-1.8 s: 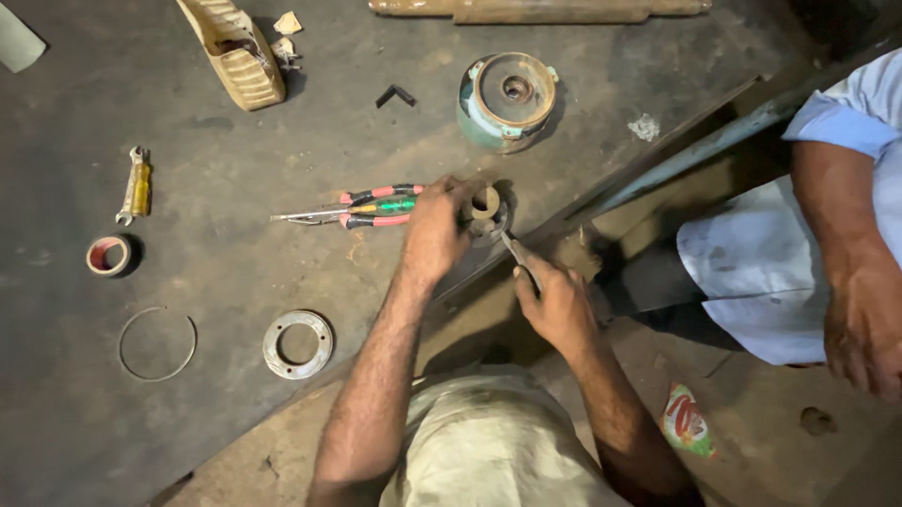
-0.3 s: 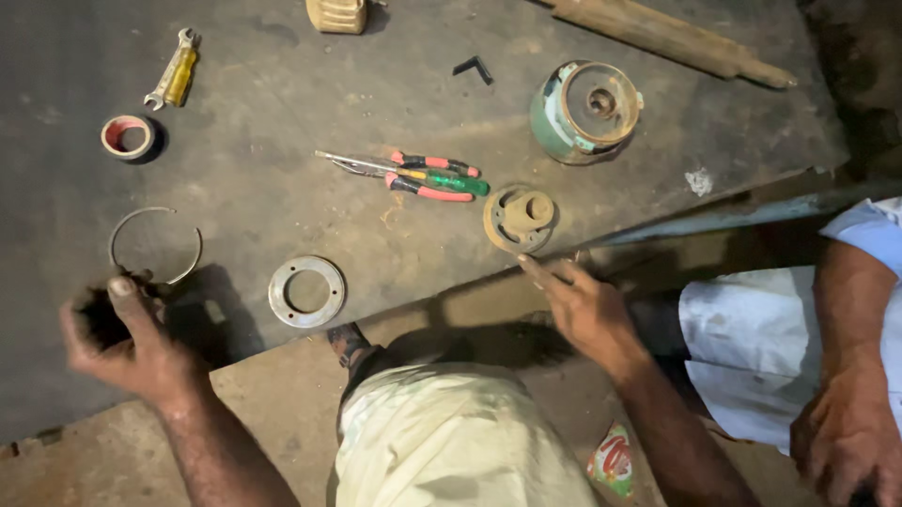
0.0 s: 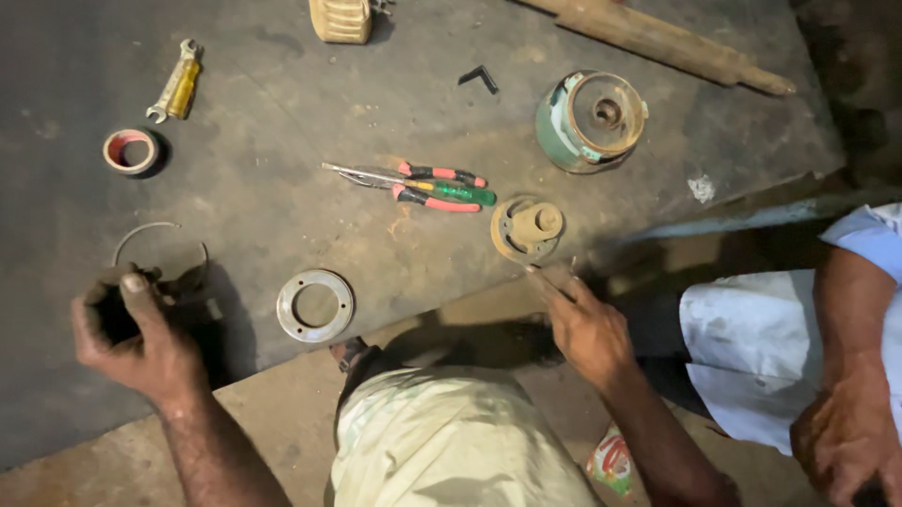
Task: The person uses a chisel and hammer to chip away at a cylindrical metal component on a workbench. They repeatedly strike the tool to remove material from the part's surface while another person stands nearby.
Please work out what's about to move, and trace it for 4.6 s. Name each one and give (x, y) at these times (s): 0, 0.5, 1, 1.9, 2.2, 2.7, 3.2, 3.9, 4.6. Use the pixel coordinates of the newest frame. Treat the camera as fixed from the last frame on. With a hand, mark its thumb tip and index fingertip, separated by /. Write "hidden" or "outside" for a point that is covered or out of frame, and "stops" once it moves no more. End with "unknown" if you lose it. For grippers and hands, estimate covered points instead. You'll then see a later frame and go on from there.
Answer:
flat metal chisel blade: (544, 282) (524, 268) (511, 271) (502, 246) (495, 254) (506, 260) (517, 253) (515, 270) (547, 269)
left hand: (134, 285)/(141, 286) (149, 270)/(150, 272) (166, 271)/(163, 265) (206, 272)/(197, 258) (207, 272)/(197, 257) (211, 273)/(202, 258) (209, 270)/(201, 258) (203, 268)/(198, 254) (149, 305)/(114, 302)
right hand: (548, 303)/(526, 265) (531, 295)/(520, 263) (513, 298)/(506, 259) (503, 277)/(500, 233) (506, 289)/(495, 239) (515, 293)/(509, 245) (519, 275)/(512, 247) (528, 300)/(508, 253) (566, 285)/(529, 258)

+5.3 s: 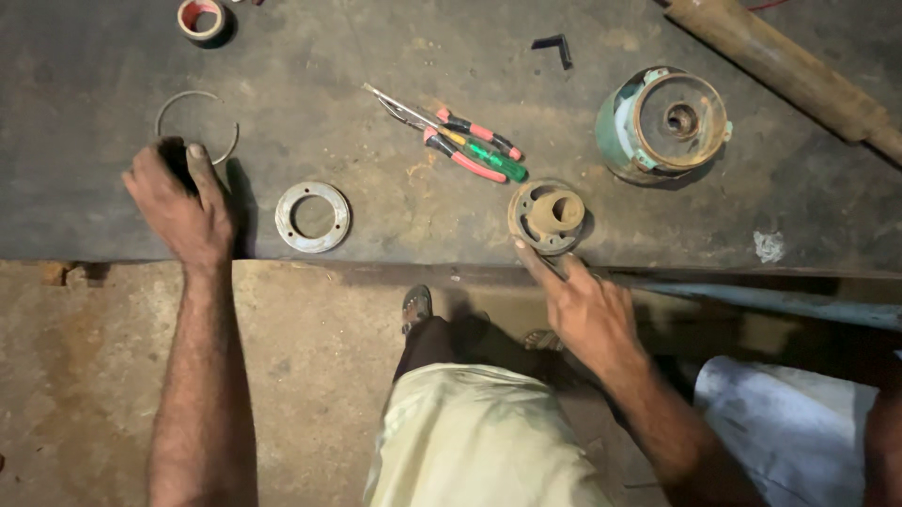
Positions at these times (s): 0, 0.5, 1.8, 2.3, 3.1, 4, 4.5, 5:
round flanged metal hub: (548, 215) (548, 215) (548, 215) (548, 215) (548, 215) (548, 215) (561, 218) (573, 220)
flat metal chisel blade: (540, 262) (552, 270) (580, 262) (588, 266) (644, 293) (585, 349) (602, 343) (623, 335)
left hand: (196, 154)/(183, 157) (186, 151)/(176, 154) (181, 155)/(176, 160) (172, 157)/(161, 160) (354, 97)/(339, 90) (524, 134)/(525, 112) (568, 183)/(578, 153) (589, 205)/(609, 170)
right hand: (563, 299)/(529, 250) (560, 298)/(533, 244) (605, 294)/(556, 256) (606, 293)/(561, 252) (631, 297)/(621, 260) (575, 346)/(577, 332) (597, 347)/(598, 319) (611, 337)/(613, 302)

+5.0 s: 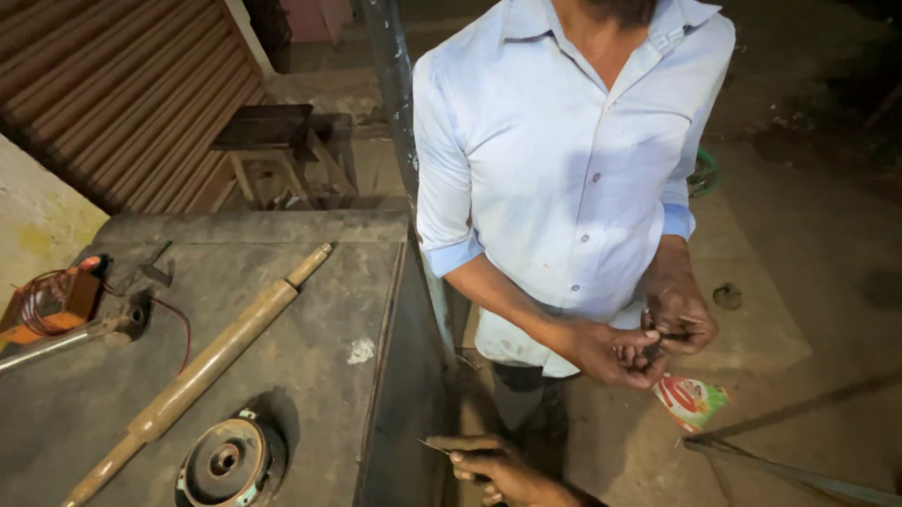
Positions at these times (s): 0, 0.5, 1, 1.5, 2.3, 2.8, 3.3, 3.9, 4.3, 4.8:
round flanged metal hub: outside outside outside outside outside outside outside (344, 492) outside outside
flat metal chisel blade: (462, 444) (437, 471) (390, 503) (390, 495) (385, 470) (366, 468) (381, 472) (386, 455) (372, 465) hidden
left hand: (331, 480)/(306, 459) outside outside outside outside outside outside/(329, 487) (356, 506)/(338, 465) (321, 470)/(290, 450) (309, 457)/(272, 447)
right hand: (458, 462)/(434, 446) (440, 495)/(423, 466) outside/(378, 492) (407, 506)/(375, 476) (404, 486)/(369, 469) (390, 479)/(368, 477) (394, 496)/(372, 480) (393, 482)/(370, 464) (380, 494)/(363, 480) (403, 506)/(376, 497)

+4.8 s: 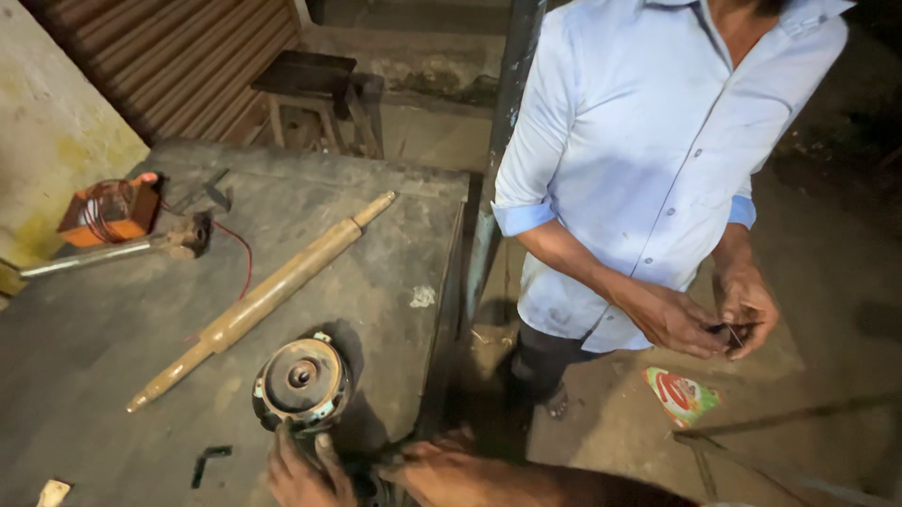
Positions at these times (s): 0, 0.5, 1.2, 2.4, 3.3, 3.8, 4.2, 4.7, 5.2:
round flanged metal hub: (353, 491) (353, 491) (353, 491) outside outside outside outside outside outside
flat metal chisel blade: hidden hidden (395, 467) (378, 460) (363, 460) (359, 470) (361, 466) (378, 463) (368, 466)
left hand: (324, 434)/(284, 421) (347, 453)/(305, 464) (358, 487)/(294, 447) outside outside outside/(330, 495) outside outside outside
right hand: (418, 488)/(388, 478) (415, 476)/(417, 472) (414, 481)/(394, 469) (405, 469)/(377, 467) (388, 452)/(359, 466) (395, 452)/(363, 465) (396, 456)/(359, 468) (398, 458)/(366, 473) (399, 468)/(369, 467)

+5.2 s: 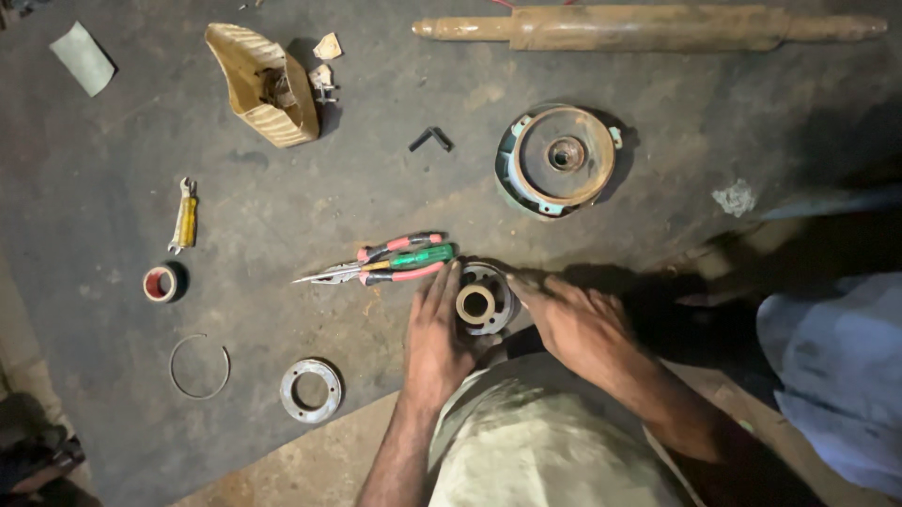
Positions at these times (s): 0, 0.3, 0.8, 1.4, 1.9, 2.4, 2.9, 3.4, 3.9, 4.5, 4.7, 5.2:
round flanged metal hub: (481, 299) (478, 298) (477, 296) (476, 295) (475, 295) (475, 296) (449, 338) (444, 342) (445, 343) (438, 337) (438, 339) (428, 331)
flat metal chisel blade: (519, 277) (521, 282) (522, 281) (525, 291) (517, 274) (528, 283) (486, 308) (491, 317) (474, 305) (483, 309) (473, 304) (481, 311)
left hand: (498, 345)/(453, 263) (496, 342)/(451, 262) (503, 329)/(458, 274) (491, 335)/(458, 266) (468, 339)/(451, 277) (475, 343)/(456, 274) (448, 386)/(432, 324) (438, 387)/(435, 321) (481, 370)/(404, 314) (467, 378)/(381, 318) (472, 371)/(383, 311) (461, 370)/(379, 304)
right hand: (541, 307)/(518, 277) (539, 308)/(517, 281) (528, 305)/(513, 281) (534, 319)/(517, 286) (531, 304)/(511, 275) (534, 304)/(512, 276) (508, 334)/(478, 308) (507, 332)/(474, 309) (501, 330)/(463, 308) stops

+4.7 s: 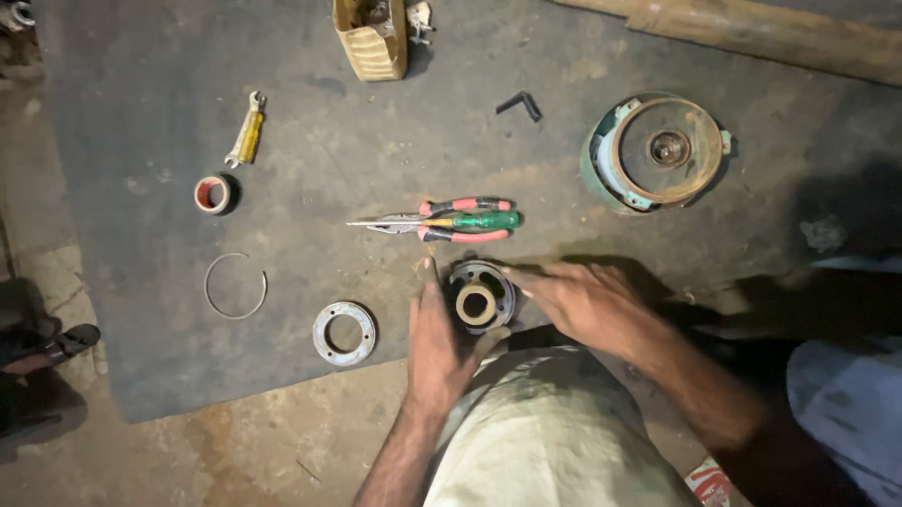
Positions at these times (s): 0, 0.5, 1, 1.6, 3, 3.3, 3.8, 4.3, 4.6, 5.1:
round flanged metal hub: (479, 299) (471, 288) (481, 297) (475, 291) (473, 284) (468, 279) (466, 280) (477, 285) (474, 283) (479, 290)
left hand: (506, 338)/(429, 260) (496, 335)/(427, 252) (485, 343)/(446, 235) (497, 330)/(437, 238) (505, 324)/(435, 248) (491, 323)/(442, 235) (503, 325)/(432, 241) (472, 328)/(466, 237) (509, 327)/(440, 253) (484, 335)/(465, 245)

